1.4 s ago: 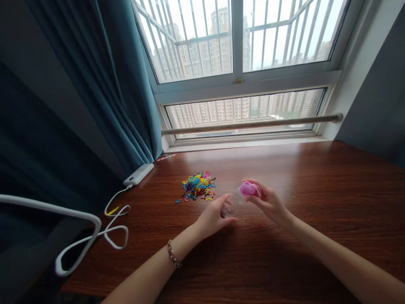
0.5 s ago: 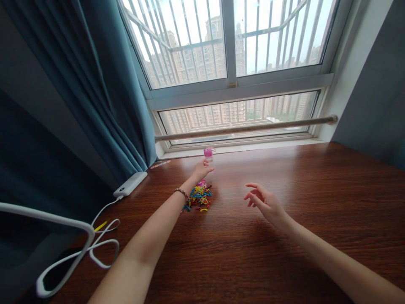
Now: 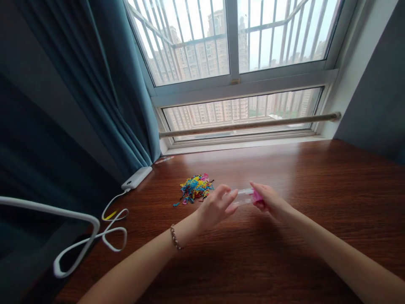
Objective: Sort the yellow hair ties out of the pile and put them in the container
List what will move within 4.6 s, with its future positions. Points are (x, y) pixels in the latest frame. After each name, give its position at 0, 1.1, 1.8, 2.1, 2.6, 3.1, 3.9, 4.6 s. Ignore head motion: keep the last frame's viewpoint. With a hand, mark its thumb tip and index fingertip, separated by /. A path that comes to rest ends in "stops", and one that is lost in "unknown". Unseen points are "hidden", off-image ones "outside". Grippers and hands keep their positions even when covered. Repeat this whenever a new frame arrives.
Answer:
clear plastic bottle: (240, 198) (217, 225) (199, 207) (178, 180) (175, 174) (221, 201) (222, 203) (219, 200)
pink bottle cap: (258, 197) (241, 215) (251, 198) (241, 210) (240, 209) (245, 196) (243, 199) (240, 197)
left hand: (236, 206)/(238, 193) (209, 214)/(209, 226) (191, 198)/(192, 215) (179, 180)/(171, 171) (177, 173)/(165, 164) (210, 197)/(209, 195) (212, 204)/(206, 200) (213, 206)/(205, 196)
right hand: (251, 180)/(252, 194) (247, 193)/(238, 192) (252, 204)/(244, 198) (243, 216)/(235, 206) (242, 216)/(235, 205) (243, 202)/(240, 190) (241, 205)/(240, 194) (251, 183)/(244, 188)

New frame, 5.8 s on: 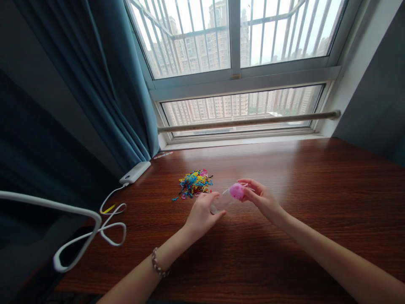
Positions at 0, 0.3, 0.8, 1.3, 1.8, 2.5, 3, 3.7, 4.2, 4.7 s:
clear plastic bottle: (223, 201) (212, 158) (211, 157) stops
pink bottle cap: (237, 192) (211, 145) (210, 145) stops
pile of colorful hair ties: (195, 183) (195, 183) (195, 183) (195, 183) (195, 183) (195, 180) (206, 177) (227, 174) (232, 176) (236, 178)
left hand: (224, 213)/(221, 196) (218, 165)/(214, 157) (215, 162)/(212, 157) (214, 162)/(211, 158) (203, 165)/(198, 163) (191, 181)/(188, 180) (215, 178)/(211, 169) (225, 191)/(220, 171) (235, 194)/(224, 176) (228, 169)/(224, 160)
right hand: (244, 189)/(239, 185) (244, 188)/(239, 190) (241, 190)/(238, 196) (240, 192)/(237, 199) (240, 193)/(237, 200) (238, 197)/(238, 205) (238, 197)/(238, 205) (238, 198)/(236, 206) (243, 196)/(237, 190) (249, 185)/(247, 175)

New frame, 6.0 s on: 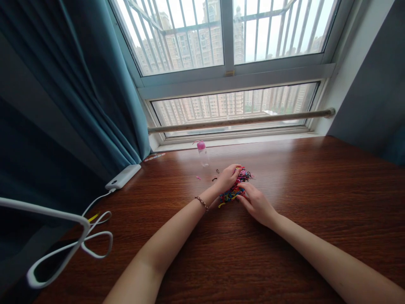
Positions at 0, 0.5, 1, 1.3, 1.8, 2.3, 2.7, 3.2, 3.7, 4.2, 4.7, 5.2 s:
pile of colorful hair ties: (236, 184) (238, 184) (238, 183) (234, 184) (231, 175) (239, 175) (233, 177) (226, 175) stops
left hand: (241, 169)/(244, 166) (216, 179)/(208, 177) (239, 193)/(232, 173) (228, 201)/(214, 179) (229, 178)/(231, 166) (229, 164)/(229, 166) (228, 170)/(231, 171) (224, 179)/(225, 172) (229, 187)/(222, 170) (221, 184)/(222, 169) (218, 178)/(220, 171) (217, 176)/(221, 175)
right hand: (240, 196)/(236, 187) (239, 197)/(236, 189) (248, 184)/(245, 178) (245, 174)/(248, 168) (232, 182)/(231, 171) (250, 161)/(248, 159) (236, 174)/(236, 166) (229, 195)/(229, 173) (237, 197)/(236, 169) (235, 189)/(235, 170) (231, 190)/(227, 176) (236, 176)/(234, 174)

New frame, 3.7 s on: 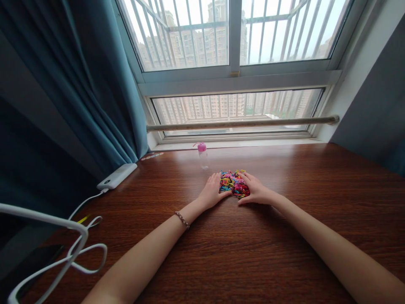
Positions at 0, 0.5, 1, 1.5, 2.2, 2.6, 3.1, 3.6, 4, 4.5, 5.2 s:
clear plastic bottle: (204, 160) (204, 160) (204, 160) (204, 160) (203, 159) (219, 170) (230, 182) (229, 182) (231, 185) (227, 182) (223, 184)
pink bottle cap: (202, 148) (202, 148) (202, 148) (202, 148) (202, 147) (229, 157) (248, 177) (246, 170) (249, 180) (246, 174) (242, 177)
pile of colorful hair ties: (233, 184) (230, 183) (229, 183) (230, 185) (239, 190) stops
left hand: (231, 193)/(223, 174) (222, 190)/(223, 173) (219, 183)/(222, 175) (218, 181)/(222, 180) (209, 164)/(197, 156) (219, 177)/(214, 165) (227, 189)/(225, 177) (228, 191)/(225, 178) (228, 192)/(225, 181) (218, 178)/(219, 179) (215, 174)/(220, 189)
right hand: (239, 205)/(238, 174) (237, 195)/(237, 174) (232, 197)/(229, 181) (239, 182)/(236, 179) (246, 175)/(239, 180) (249, 168)/(247, 161) (243, 170)/(248, 183) (245, 173)/(243, 165) (243, 170)/(242, 167) (243, 181)/(239, 171) (245, 180)/(233, 173)

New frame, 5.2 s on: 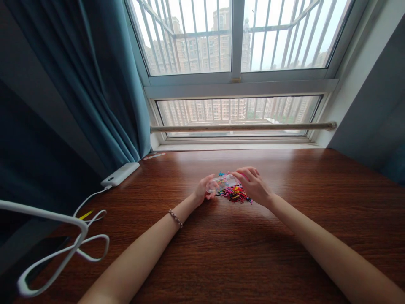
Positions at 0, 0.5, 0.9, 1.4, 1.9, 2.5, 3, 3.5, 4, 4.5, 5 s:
clear plastic bottle: (221, 184) (225, 186) (221, 173) (226, 175) (228, 178) (239, 176) (271, 177) (270, 176) (268, 173) stops
pink bottle cap: (239, 178) (248, 179) (261, 168) (254, 174) (250, 173) (252, 172) stops
pile of colorful hair ties: (234, 191) (234, 191) (234, 191) (234, 191) (234, 191) (234, 191) (234, 191) (234, 191) (234, 191) (228, 185) (232, 186)
left hand: (214, 174)/(219, 189) (219, 177)/(220, 195) (212, 171)/(220, 186) (219, 178)/(228, 183) (221, 180)/(229, 183) (227, 190)/(231, 180) (228, 192)/(233, 186) (228, 191)/(232, 187) (213, 179)/(214, 178) (220, 186)/(224, 184) (219, 182)/(220, 183)
right hand: (242, 181)/(231, 173) (249, 182)/(236, 174) (255, 168)/(259, 162) (258, 176)/(252, 168) (254, 179)/(248, 168) (236, 179)/(237, 174) (268, 169)/(274, 167) (264, 172)/(275, 165) (269, 162)/(280, 152) (237, 186)/(240, 194) (250, 173)/(245, 180)

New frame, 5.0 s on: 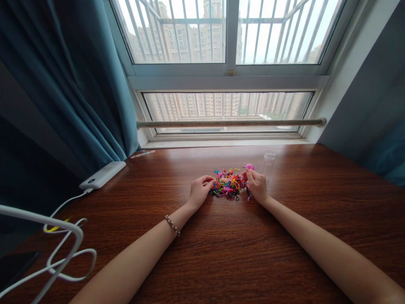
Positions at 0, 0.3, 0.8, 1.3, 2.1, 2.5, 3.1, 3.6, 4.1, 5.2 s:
yellow hair tie: hidden hidden hidden hidden hidden (231, 188) (227, 212) stops
yellow hair tie: hidden hidden hidden hidden hidden (236, 169) (236, 169) (234, 165) (226, 199) (232, 225)
left hand: (215, 181)/(216, 181) (211, 181)/(213, 178) (208, 182)/(211, 179) (206, 185)/(206, 185) (207, 187)/(204, 187) (205, 187)/(204, 186) (206, 184)/(211, 180) (209, 182)/(209, 174) (207, 178)/(206, 177) (208, 183)/(210, 179)
right hand: (248, 170)/(242, 178) (242, 175)/(240, 177) (239, 179)/(236, 176) (245, 172)/(241, 172) (236, 176)/(236, 175) (233, 191)/(231, 189) (245, 173)/(236, 171) (237, 167)/(233, 168) (230, 202)/(226, 202) (237, 187)/(232, 185)

